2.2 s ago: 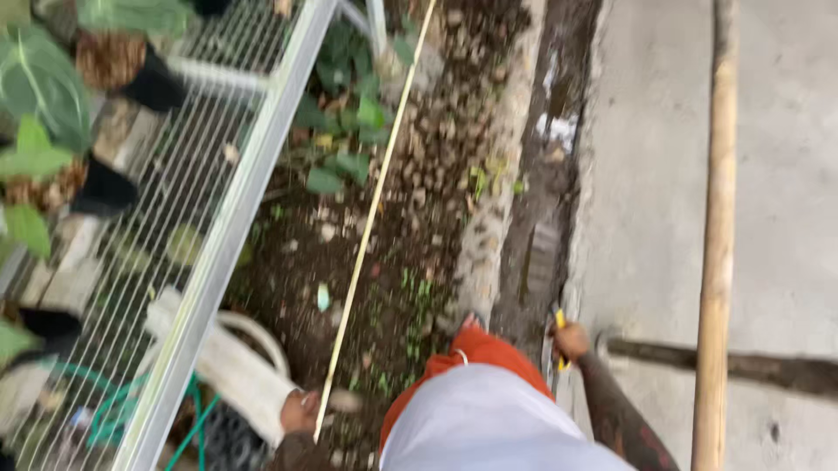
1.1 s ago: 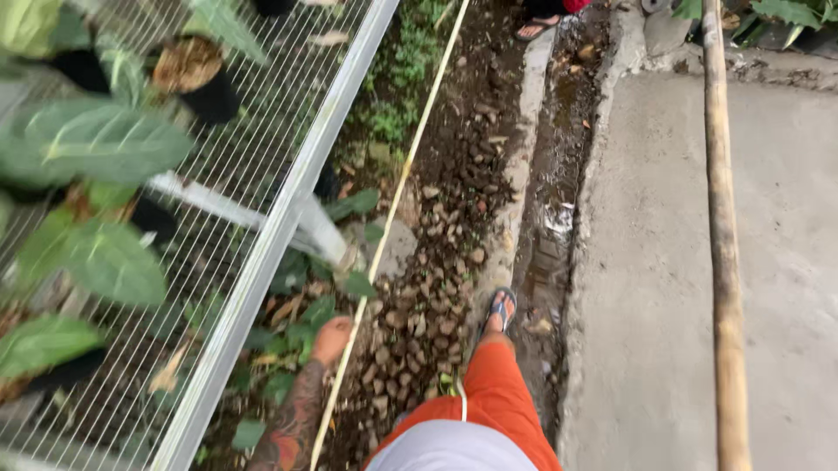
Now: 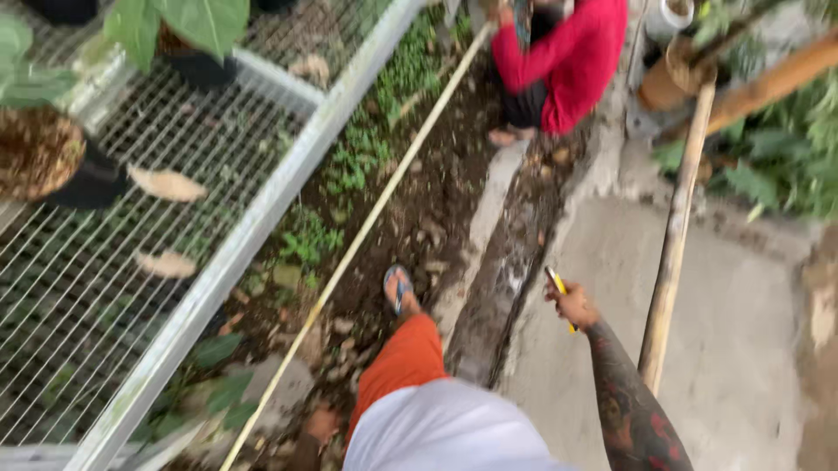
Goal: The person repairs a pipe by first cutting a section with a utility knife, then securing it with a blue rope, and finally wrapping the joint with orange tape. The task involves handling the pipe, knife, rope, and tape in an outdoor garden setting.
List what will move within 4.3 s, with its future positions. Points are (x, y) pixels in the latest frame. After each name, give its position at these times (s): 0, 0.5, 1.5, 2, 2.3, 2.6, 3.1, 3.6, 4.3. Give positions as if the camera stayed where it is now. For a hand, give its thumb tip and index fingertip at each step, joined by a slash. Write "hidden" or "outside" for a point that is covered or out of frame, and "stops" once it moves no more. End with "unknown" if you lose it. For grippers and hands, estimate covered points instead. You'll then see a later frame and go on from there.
yellow utility knife: (560, 290) (567, 233) (585, 198) (589, 207) (588, 173) (602, 75) (524, 95) (503, 122) (515, 67)
long white pipe with end fitting: (356, 242) (356, 242) (356, 242) (356, 242) (356, 242) (356, 242) (356, 242) (435, 155) (450, 157)
mossy white pipe with yellowed end: hidden (549, 30) (549, 30) (549, 30) (549, 30) (549, 30) (549, 30) (549, 30) (499, 67)
left hand: (345, 395)/(341, 389) (369, 311)/(362, 304) (409, 315)/(406, 314) (384, 305)/(384, 301) (376, 282)/(374, 281) (451, 223)/(443, 226) (493, 142)/(484, 145) (475, 108)/(462, 110) (478, 110)/(471, 114)
right hand: (551, 290)/(547, 290) (557, 246)/(556, 240) (572, 225)/(570, 223) (576, 225)/(574, 226) (581, 187)/(585, 193) (596, 101)/(598, 104) (532, 117)/(526, 120) (514, 135)/(511, 140) (486, 98)/(481, 100)

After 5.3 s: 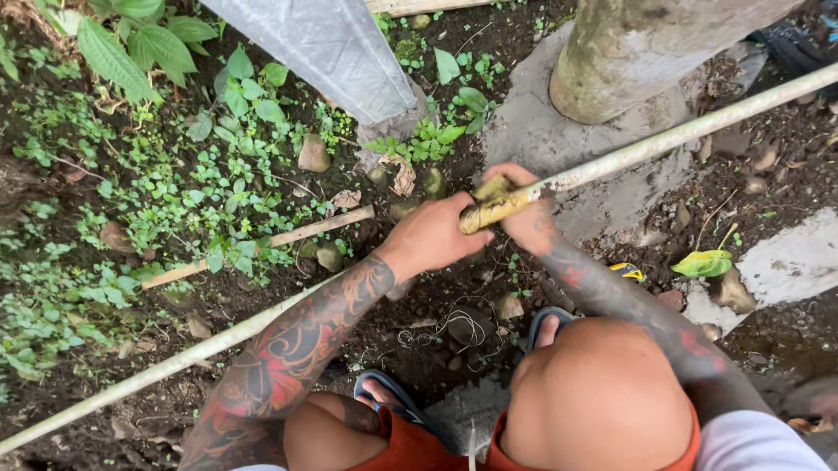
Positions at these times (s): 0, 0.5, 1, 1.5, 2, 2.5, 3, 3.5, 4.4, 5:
long white pipe with end fitting: (236, 334) (229, 363) (215, 370) (204, 370) (216, 365) (212, 357) (215, 352) (216, 344) (204, 360) (209, 359)
mossy white pipe with yellowed end: (681, 135) (667, 168) (651, 174) (697, 177) (669, 190) (659, 237) (644, 251) stops
strip of yellow-orange tape: (490, 212) (501, 252) (490, 268) (478, 252) (476, 252) (467, 258) (467, 253) (463, 250) (479, 256) (503, 245)
ragged scrap of yellow-orange tape: hidden hidden hidden (569, 238) (521, 267) (532, 293) (540, 313) stops
left hand: (495, 243)/(472, 221) (490, 270)/(494, 239) (485, 284)/(475, 267) (475, 275)/(471, 234) (471, 280)/(472, 275) (453, 277)/(467, 207) (451, 280)/(443, 247) (449, 276)/(436, 261) (439, 284)/(437, 239) (440, 289)/(437, 240)
right hand: (487, 193)/(480, 186) (519, 274)/(509, 250) (520, 259)/(527, 244) (593, 237)/(590, 225) (541, 249)/(526, 223) (528, 320)/(515, 302) (475, 265)/(473, 251) (490, 289)/(471, 286) (472, 255)/(459, 240) (530, 224)/(529, 224)

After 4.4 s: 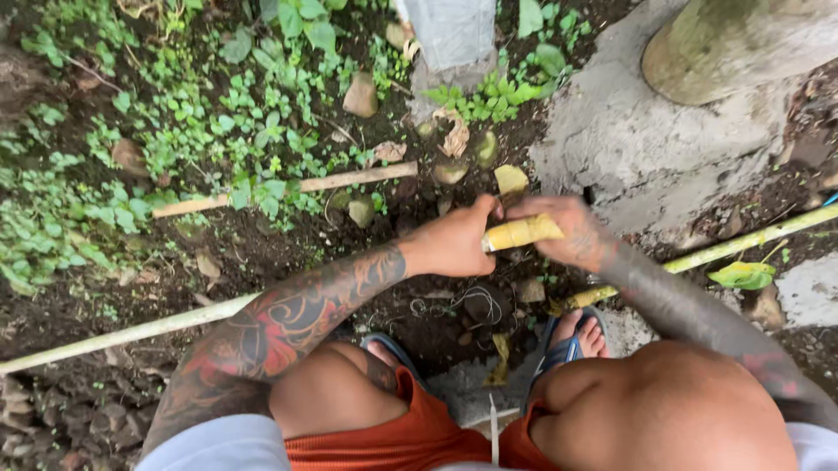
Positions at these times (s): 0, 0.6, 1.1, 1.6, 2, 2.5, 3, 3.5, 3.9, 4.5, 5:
yellow utility knife: (652, 276) (652, 276) (652, 276) (652, 276) (652, 276) (652, 276) hidden hidden hidden (592, 291) (632, 333)
long white pipe with end fitting: (229, 309) (235, 309) (246, 311) (238, 291) (236, 279) (310, 260) (318, 262) stops
mossy white pipe with yellowed end: (707, 255) (707, 255) (707, 255) (707, 255) (707, 255) (715, 240) (732, 214) (728, 237) (739, 197) (728, 195) (716, 200)
strip of yellow-orange tape: (521, 233) (557, 226) (499, 351) stops
ragged scrap of yellow-orange tape: (576, 301) (576, 301) (576, 301) (576, 301) (576, 301) (541, 291) (572, 266) (577, 289) (570, 257) (541, 245) (544, 253)
left hand: (486, 259)/(489, 209) (487, 265)/(489, 210) (504, 256)/(488, 227) (496, 226)/(497, 233) (496, 233)/(483, 228) (472, 216)/(485, 190) (543, 267)/(554, 265) (518, 192)/(526, 193) (555, 280)/(563, 215) (552, 267)/(573, 231) (535, 245)/(531, 241)
right hand: (523, 231)/(511, 214) (611, 208)/(609, 207) (540, 319)/(506, 292) (598, 301)/(603, 292) (613, 284)/(596, 284) (622, 264)/(618, 267) (632, 243)/(634, 233) (664, 246)/(669, 239) (644, 236)/(622, 234) (623, 302)/(615, 281) (629, 343)/(618, 315)

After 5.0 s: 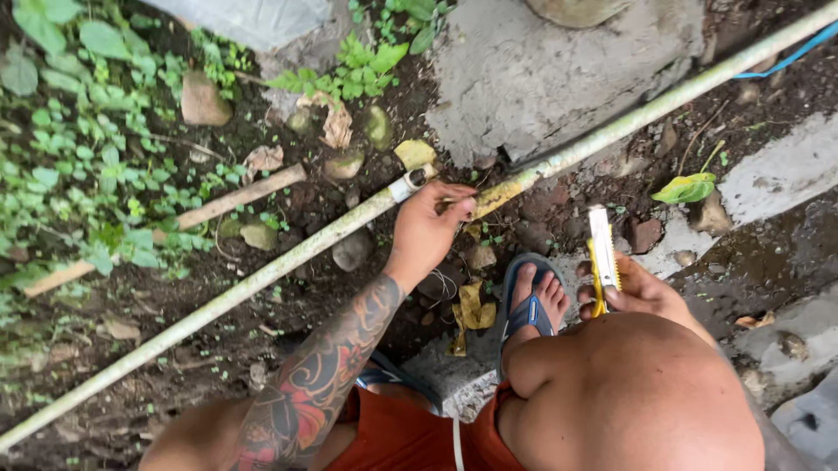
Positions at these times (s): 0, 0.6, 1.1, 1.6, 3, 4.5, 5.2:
yellow utility knife: (602, 262) (589, 254) (516, 248) (500, 226) (465, 231) (485, 259) hidden
mossy white pipe with yellowed end: (655, 109) (579, 159) (530, 191) (532, 173) (531, 168) (505, 176) (522, 183)
ragged scrap of yellow-orange tape: (487, 201) (465, 234) (467, 252) (466, 230) (441, 242) (425, 241) (452, 248)
left hand: (471, 200)/(466, 196) (436, 233)/(439, 233) (453, 240)/(452, 236) (442, 239)/(446, 237) (416, 238)/(415, 234) (402, 227)/(403, 222) (437, 258)/(434, 250)
right hand: (600, 275)/(586, 244) (604, 278)/(598, 250) (546, 255)/(518, 233) (515, 238)/(486, 223) (491, 231)/(468, 219) (509, 270)/(479, 249) (519, 221)/(491, 236)

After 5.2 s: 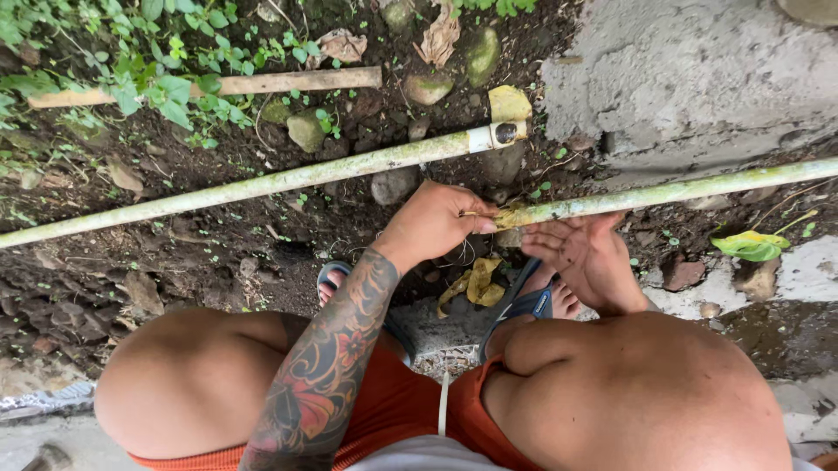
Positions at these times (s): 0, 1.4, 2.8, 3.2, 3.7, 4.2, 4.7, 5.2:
long white pipe with end fitting: (262, 186) (262, 186) (262, 186) (262, 186) (262, 186) (256, 194) (252, 230) (239, 226)
mossy white pipe with yellowed end: (668, 192) (673, 185) (682, 202) (675, 226) (708, 184) (732, 186) (748, 156) (764, 139)
ragged scrap of yellow-orange tape: (505, 218) (526, 204) (497, 214) (505, 218) (516, 223) (529, 229) stops
left hand: (494, 226)/(492, 216) (512, 215)/(518, 200) (514, 216)/(519, 174) (545, 219)/(553, 211) (499, 208)/(519, 196) (505, 162)/(513, 120) (545, 206)/(525, 163) (575, 206)/(530, 147)
right hand: (591, 218)/(547, 220) (719, 166)/(695, 172) (735, 187)/(717, 197) (704, 208)/(692, 218) (766, 166)/(727, 162) (794, 153)/(770, 171) (832, 114)/(788, 162) outside/(822, 113)

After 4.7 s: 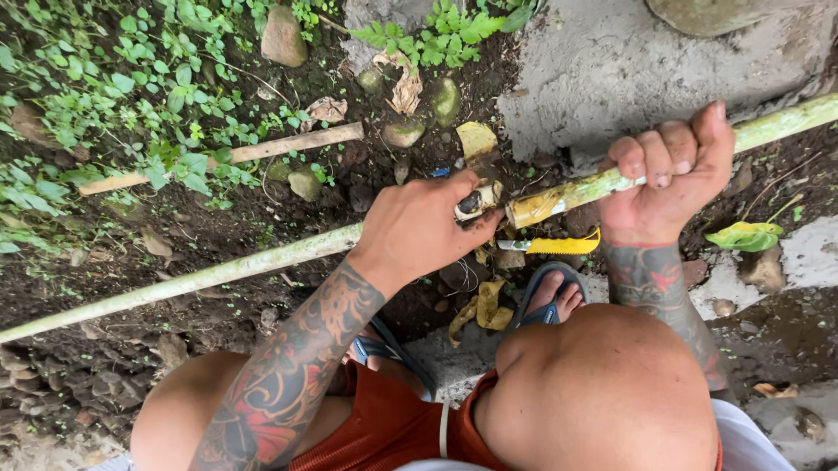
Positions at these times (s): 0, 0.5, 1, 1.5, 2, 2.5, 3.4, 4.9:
long white pipe with end fitting: (249, 266) (238, 260) (237, 262) (241, 258) (226, 265) (243, 231) (314, 173) (294, 230)
mossy white pipe with yellowed end: (670, 160) (672, 143) (669, 128) (686, 124) (706, 98) (774, 72) outside outside
left hand: (493, 219)/(474, 187) (515, 216)/(476, 173) (512, 217)/(488, 180) (507, 197)/(483, 154) (496, 207)/(496, 163) (495, 172)/(470, 136) (503, 151)/(469, 122) (526, 181)/(482, 166)
right hand: (727, 116)/(702, 160) (723, 90)/(710, 117) (726, 62)/(714, 91) (700, 65)/(693, 103) (723, 47)/(725, 72) (669, 48)/(647, 85) outside outside

